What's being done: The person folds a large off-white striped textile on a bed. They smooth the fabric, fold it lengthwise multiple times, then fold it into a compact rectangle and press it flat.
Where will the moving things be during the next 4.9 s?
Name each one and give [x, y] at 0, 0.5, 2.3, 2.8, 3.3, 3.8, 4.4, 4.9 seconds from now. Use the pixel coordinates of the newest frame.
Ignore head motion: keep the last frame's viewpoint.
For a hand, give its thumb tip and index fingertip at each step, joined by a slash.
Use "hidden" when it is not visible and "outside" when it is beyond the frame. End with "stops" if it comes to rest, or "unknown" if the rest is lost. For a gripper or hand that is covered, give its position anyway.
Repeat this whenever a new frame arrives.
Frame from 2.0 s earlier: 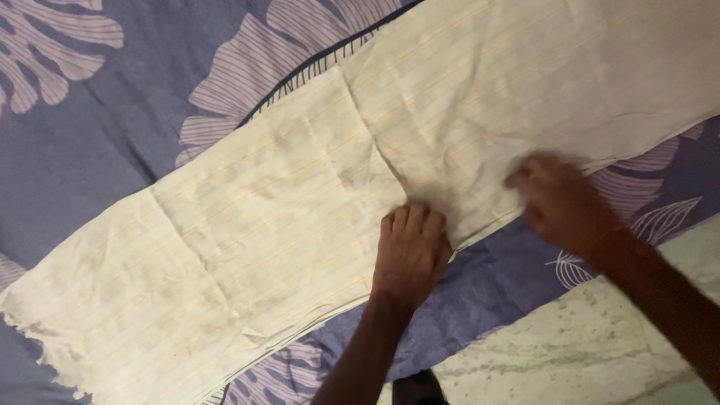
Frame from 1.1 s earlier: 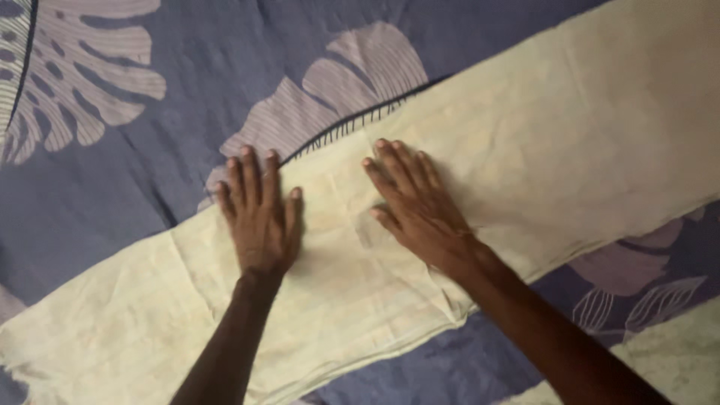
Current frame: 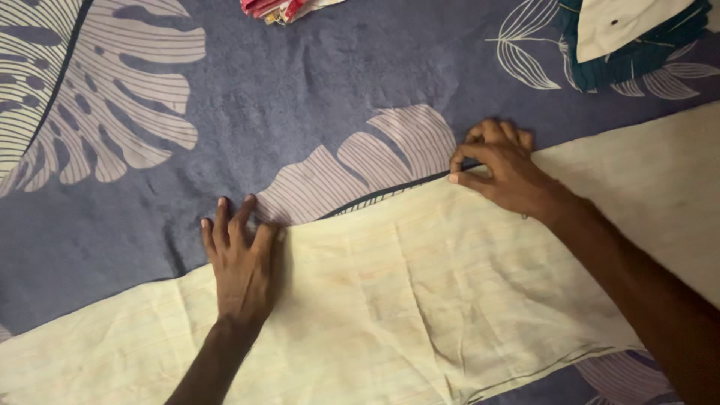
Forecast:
off-white striped fringed cloth: [411, 292] [428, 318] [498, 288] [554, 278] [495, 283] [467, 273] [476, 275] [453, 336]
left hand: [283, 236]/[276, 228] [420, 268]/[406, 222] [665, 193]/[648, 144] [679, 189]/[665, 136] outside outside outside outside
right hand: [455, 187]/[460, 175] [426, 245]/[428, 202] unknown

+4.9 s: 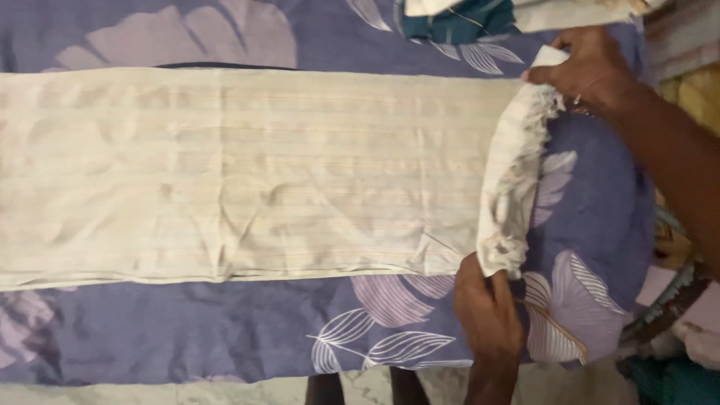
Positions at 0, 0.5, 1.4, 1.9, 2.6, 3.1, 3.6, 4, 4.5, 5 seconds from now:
off-white striped fringed cloth: [225, 174] [203, 182] [208, 170] [183, 168] [121, 142] [32, 114] outside outside outside outside
left hand: [495, 267]/[491, 252] [418, 265]/[397, 255] [393, 200]/[390, 195] [168, 194]/[119, 162] outside outside outside outside outside outside
right hand: [527, 80]/[549, 56] [418, 93]/[436, 59] [401, 131]/[403, 88] [202, 185]/[188, 129] [89, 246]/[72, 133] [66, 242]/[50, 135] outside outside outside outside

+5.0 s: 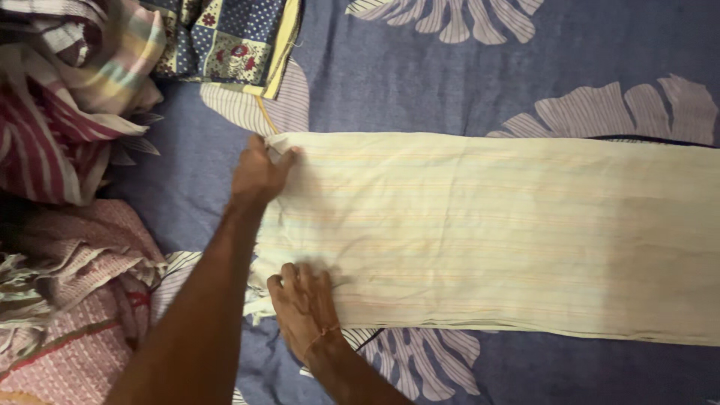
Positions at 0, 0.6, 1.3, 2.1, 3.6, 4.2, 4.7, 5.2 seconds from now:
off-white striped fringed cloth: [562, 236] [578, 254] [673, 308] outside outside [699, 266] [670, 265] [667, 274]
left hand: [296, 154]/[266, 141] [283, 140]/[271, 145] [406, 158]/[381, 155] [663, 184]/[624, 171] [571, 198]/[551, 151] [537, 195]/[523, 151] [498, 166]/[468, 154] [486, 153]/[474, 157]
right hand: [288, 311]/[284, 285] [280, 321]/[288, 305] [383, 388]/[400, 346] [617, 392]/[628, 373] [602, 287]/[632, 260] [528, 262]/[560, 230] [464, 295]/[495, 267] [482, 290]/[496, 278]

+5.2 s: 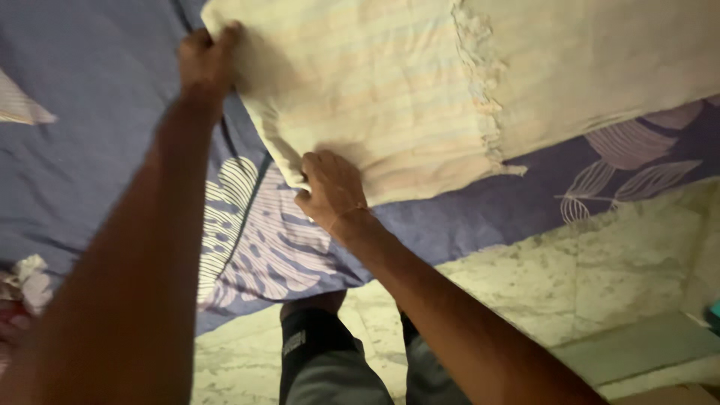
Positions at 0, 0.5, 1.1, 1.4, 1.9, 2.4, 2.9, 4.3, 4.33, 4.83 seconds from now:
off-white striped fringed cloth: [484, 79] [497, 82] [638, 57] outside outside outside outside outside outside outside
left hand: [236, 29]/[239, 40] [249, 28]/[242, 33] outside outside outside [630, 49]/outside [673, 25]/outside outside outside outside
right hand: [300, 191]/[308, 173] [327, 180]/[334, 173] [556, 128]/[563, 128] [698, 99]/[704, 97] outside outside outside outside outside outside

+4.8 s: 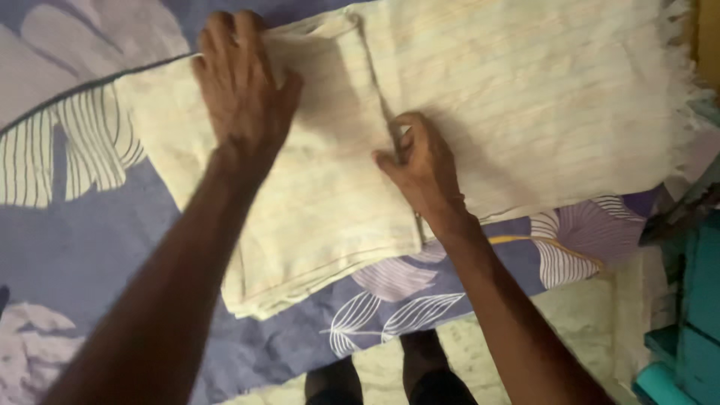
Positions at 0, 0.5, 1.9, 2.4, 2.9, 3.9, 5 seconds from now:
off-white striped fringed cloth: [405, 129] [406, 162] [419, 121] [438, 115] [419, 123] [286, 203] [280, 175]
left hand: [297, 95]/[257, 49] [356, 88]/[337, 94] [492, 183]/[469, 154] [604, 164]/[606, 175] [623, 139]/[615, 152] [339, 321]/[376, 276] [211, 237]/[199, 242]
right hand: [376, 163]/[398, 130] [397, 250]/[410, 242] [511, 0]/outside [552, 10]/outside [546, 10]/outside [249, 49]/outside [348, 174]/[375, 140]

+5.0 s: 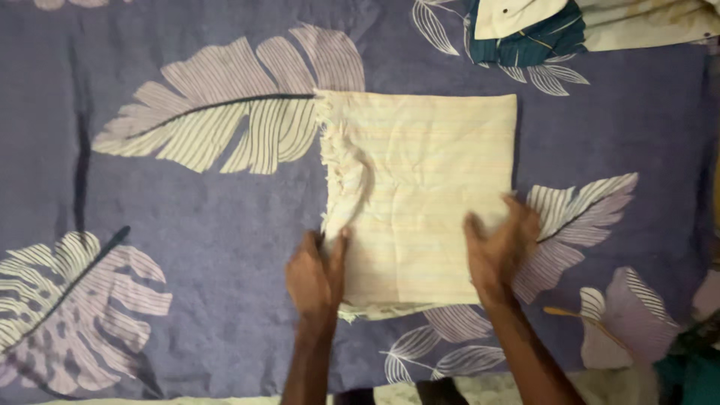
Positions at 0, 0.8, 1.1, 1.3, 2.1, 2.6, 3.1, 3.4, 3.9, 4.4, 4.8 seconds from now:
off-white striped fringed cloth: [416, 200] [418, 187] [416, 175] [418, 181] [413, 179] [410, 190] [405, 200] [419, 171] [419, 124] [419, 126] [418, 111]
left hand: [347, 233]/[323, 234] [367, 217]/[341, 203] [414, 134]/[393, 95] [383, 135]/[358, 96] [383, 203]/[370, 166] [350, 269]/[324, 237] [336, 261]/[308, 241] [311, 211]/[331, 199] [322, 109]/[318, 129] [365, 108]/[353, 100] [412, 109]/[397, 65]
right hand: [466, 216]/[500, 197] [485, 200]/[513, 174] [415, 129]/[430, 86] [446, 118]/[468, 79] [448, 180]/[470, 144] [480, 240]/[506, 208] [499, 245]/[509, 230] [552, 195]/[529, 187] [516, 106]/[519, 113] [480, 111]/[500, 77] [431, 107]/[457, 60]

